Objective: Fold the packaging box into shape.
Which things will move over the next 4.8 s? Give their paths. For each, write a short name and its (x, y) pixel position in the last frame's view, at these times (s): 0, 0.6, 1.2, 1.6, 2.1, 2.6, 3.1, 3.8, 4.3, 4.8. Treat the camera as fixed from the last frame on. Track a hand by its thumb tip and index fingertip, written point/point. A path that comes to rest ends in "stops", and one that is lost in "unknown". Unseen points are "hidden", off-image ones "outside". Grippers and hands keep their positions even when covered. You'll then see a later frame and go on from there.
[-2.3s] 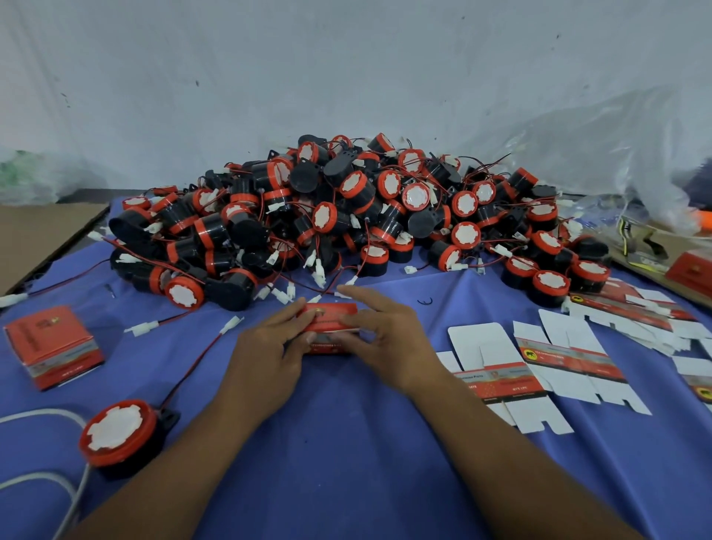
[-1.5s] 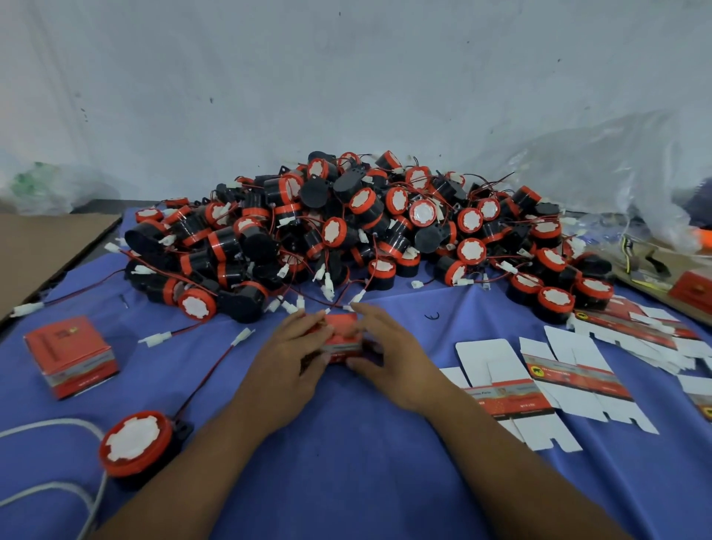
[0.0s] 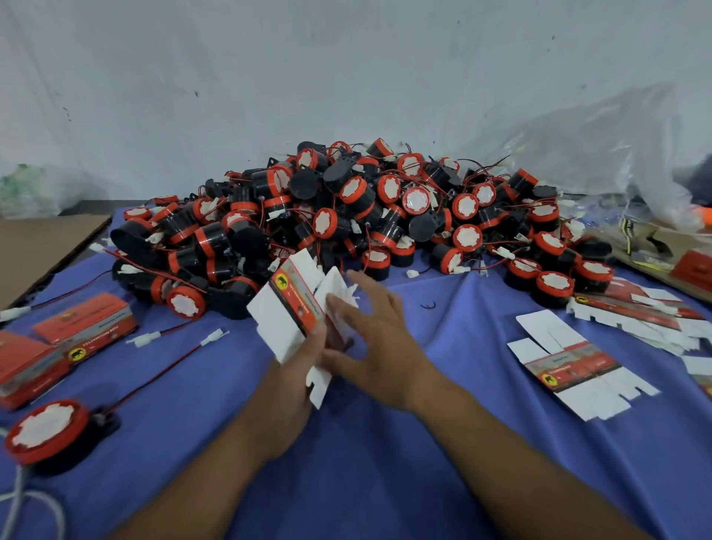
red packaging box: (300, 312) (320, 343) (344, 346) (322, 346) (322, 341) (321, 322) (332, 329) stops
left hand: (329, 326)/(340, 311) (327, 353)/(325, 307) (324, 324)/(339, 314) (311, 329)/(325, 316) (308, 316)/(316, 310) (352, 343)/(292, 282) (355, 357)/(302, 288) (364, 360)/(307, 294) (330, 338)/(317, 291) (331, 341)/(319, 292)
right hand: (314, 349)/(328, 296) (324, 354)/(323, 354) (345, 319)/(339, 318) (327, 348)/(318, 320) (343, 310)/(319, 316) (341, 306)/(327, 298) (325, 330)/(324, 300) (339, 314)/(324, 291) (352, 309)/(338, 285) (350, 318)/(335, 292)

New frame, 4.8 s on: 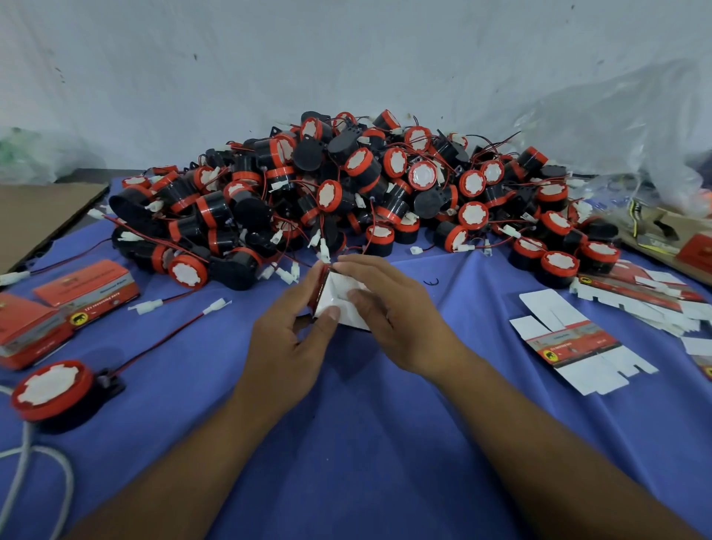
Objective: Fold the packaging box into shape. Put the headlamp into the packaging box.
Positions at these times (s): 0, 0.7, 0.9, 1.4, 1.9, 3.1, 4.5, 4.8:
red packaging box: (340, 299) (342, 309) (344, 299) (349, 298) (353, 301) (349, 315) (357, 324) (357, 318)
red and black headlamp: (557, 268) (557, 268) (557, 268) (557, 268) (522, 224) (341, 313) (348, 318) (352, 311)
left hand: (335, 310)/(324, 260) (342, 339)/(340, 279) (332, 337)/(319, 288) (340, 337)/(325, 305) (344, 338)/(330, 314) (341, 334)/(341, 307) (343, 341)/(344, 317) (347, 329)/(318, 282)
right hand: (355, 289)/(340, 263) (351, 334)/(359, 297) (349, 324)/(361, 298) (487, 255)/(514, 235) (499, 231)/(518, 213) (375, 285)/(379, 263) (373, 306)/(387, 324) (371, 295)/(402, 269)

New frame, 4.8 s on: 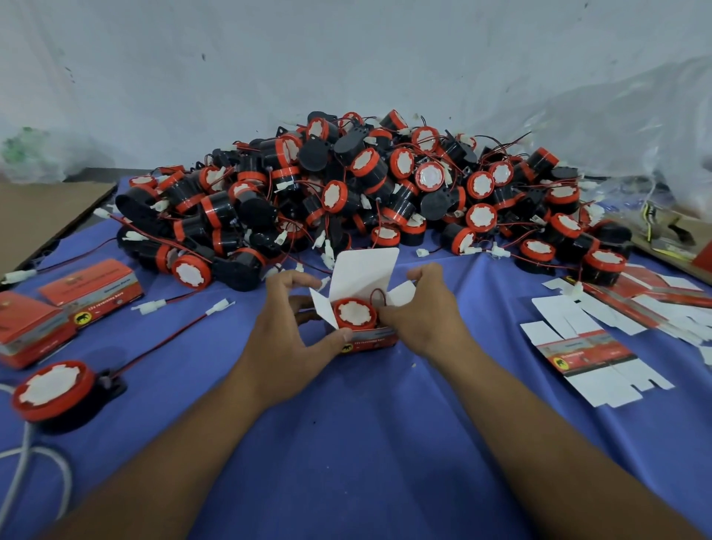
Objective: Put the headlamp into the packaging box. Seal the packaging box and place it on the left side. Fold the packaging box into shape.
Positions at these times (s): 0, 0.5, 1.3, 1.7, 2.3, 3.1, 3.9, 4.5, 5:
red packaging box: (360, 323) (357, 320) (353, 320) (348, 318) (343, 323) (231, 255) (106, 284) stops
red packaging box: (586, 351) (586, 351) (586, 351) (586, 351) (586, 351) (586, 351) (326, 269) (362, 284) (342, 305)
left hand: (350, 333)/(322, 285) (349, 330)/(314, 284) (341, 323)/(336, 304) (331, 325)/(335, 295) (324, 317)/(333, 293) (242, 282)/(227, 243) (330, 284)/(358, 282) (360, 312)/(382, 294) (327, 300)/(362, 292)
right hand: (375, 298)/(408, 272) (373, 286)/(365, 278) (367, 303)/(369, 282) (364, 313)/(355, 290) (354, 317)/(340, 295) (408, 298)/(424, 252) (351, 321)/(338, 301) (331, 323)/(345, 272) (325, 334)/(329, 285)

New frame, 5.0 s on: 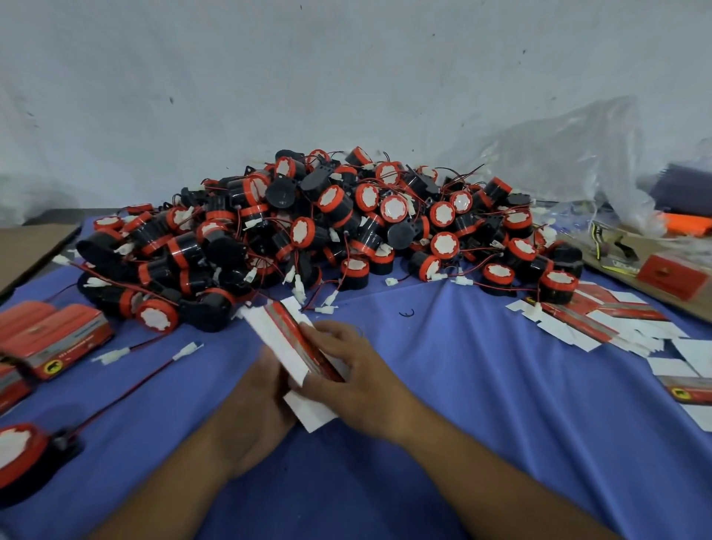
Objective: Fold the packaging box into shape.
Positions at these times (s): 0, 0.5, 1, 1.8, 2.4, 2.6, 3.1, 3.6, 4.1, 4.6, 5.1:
red packaging box: (298, 354) (307, 359) (307, 363) (313, 379) (316, 364) (306, 359) (312, 347) (319, 357) (320, 360) (319, 367) (326, 340)
left hand: (288, 345)/(329, 330) (280, 336)/(327, 327) (281, 382)/(320, 338) (316, 369)/(330, 317) (315, 389)/(312, 299) (302, 374)/(273, 281) (318, 368)/(295, 303) (334, 379)/(316, 316) (313, 353)/(318, 315) (290, 336)/(317, 322) (343, 362)/(305, 298)
right hand: (293, 375)/(297, 323) (313, 394)/(318, 320) (315, 402)/(325, 339) (303, 414)/(296, 364) (318, 399)/(297, 333) (336, 354)/(315, 317) (333, 337)/(331, 311) (337, 320)/(347, 312) (356, 304)/(337, 294) (356, 295)/(324, 321) (356, 317)/(359, 279)

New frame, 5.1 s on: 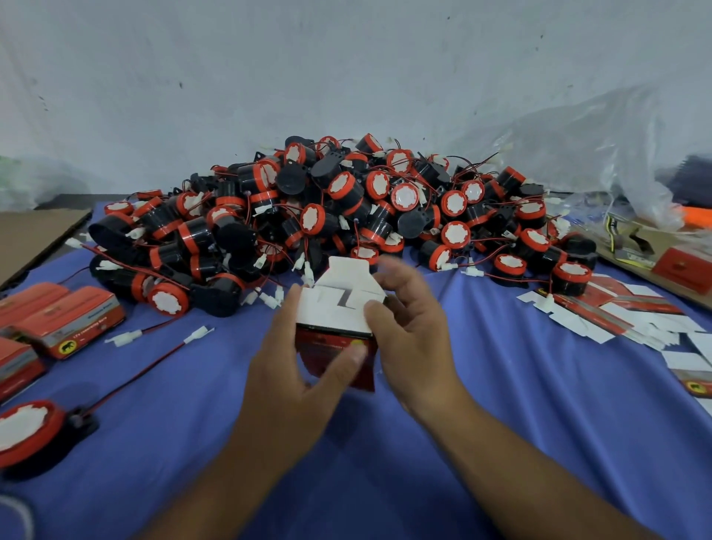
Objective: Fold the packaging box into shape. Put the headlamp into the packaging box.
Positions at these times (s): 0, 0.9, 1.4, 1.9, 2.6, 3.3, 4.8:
red packaging box: (337, 325) (335, 334) (329, 337) (327, 337) (339, 334) (339, 332) (343, 351)
red and black headlamp: (435, 255) (435, 255) (435, 255) (435, 255) (435, 255) (435, 255) (358, 329)
left hand: (356, 345)/(317, 282) (361, 366)/(323, 287) (356, 364)/(310, 292) (346, 362)/(309, 292) (324, 362)/(314, 316) (327, 359)/(318, 325) (340, 370)/(331, 328)
right hand: (368, 302)/(372, 263) (337, 321)/(329, 282) (334, 322)/(322, 286) (332, 330)/(323, 294) (337, 365)/(327, 298) (392, 289)/(396, 303) (390, 343)/(343, 333)

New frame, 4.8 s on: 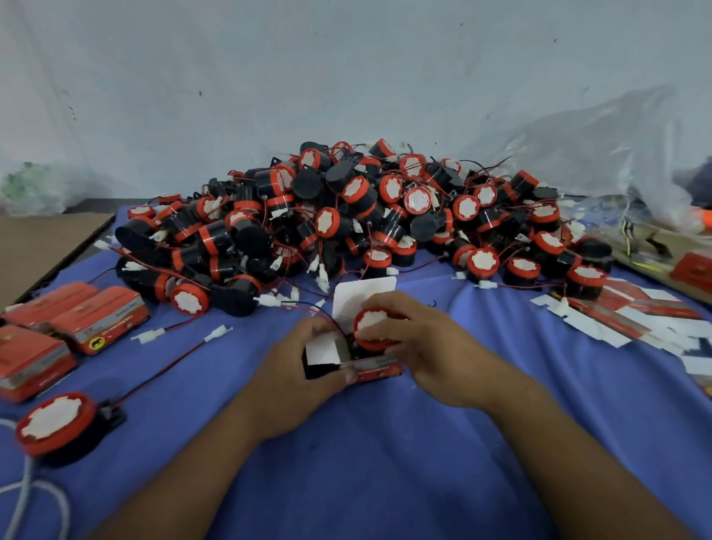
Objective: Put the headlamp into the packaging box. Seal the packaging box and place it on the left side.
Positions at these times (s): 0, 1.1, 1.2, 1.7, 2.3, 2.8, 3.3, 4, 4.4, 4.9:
red and black headlamp: (374, 328) hidden hidden hidden (361, 353) hidden hidden hidden (373, 345) hidden
left hand: (356, 369)/(346, 328) (357, 368)/(377, 359) (354, 363)/(375, 355) (343, 348)/(365, 348) (333, 337)/(349, 341) (336, 342)/(349, 345) (354, 357)/(322, 326) (367, 353)/(371, 329) (337, 348)/(357, 341) (339, 352)/(360, 327)
right hand: (405, 343)/(358, 332) (354, 320)/(353, 276) (355, 321)/(356, 267) (362, 322)/(355, 287) (358, 317)/(355, 327) (341, 337)/(340, 323) (348, 334)/(345, 346) (381, 340)/(377, 360) (385, 324)/(383, 332) (368, 357)/(358, 327)

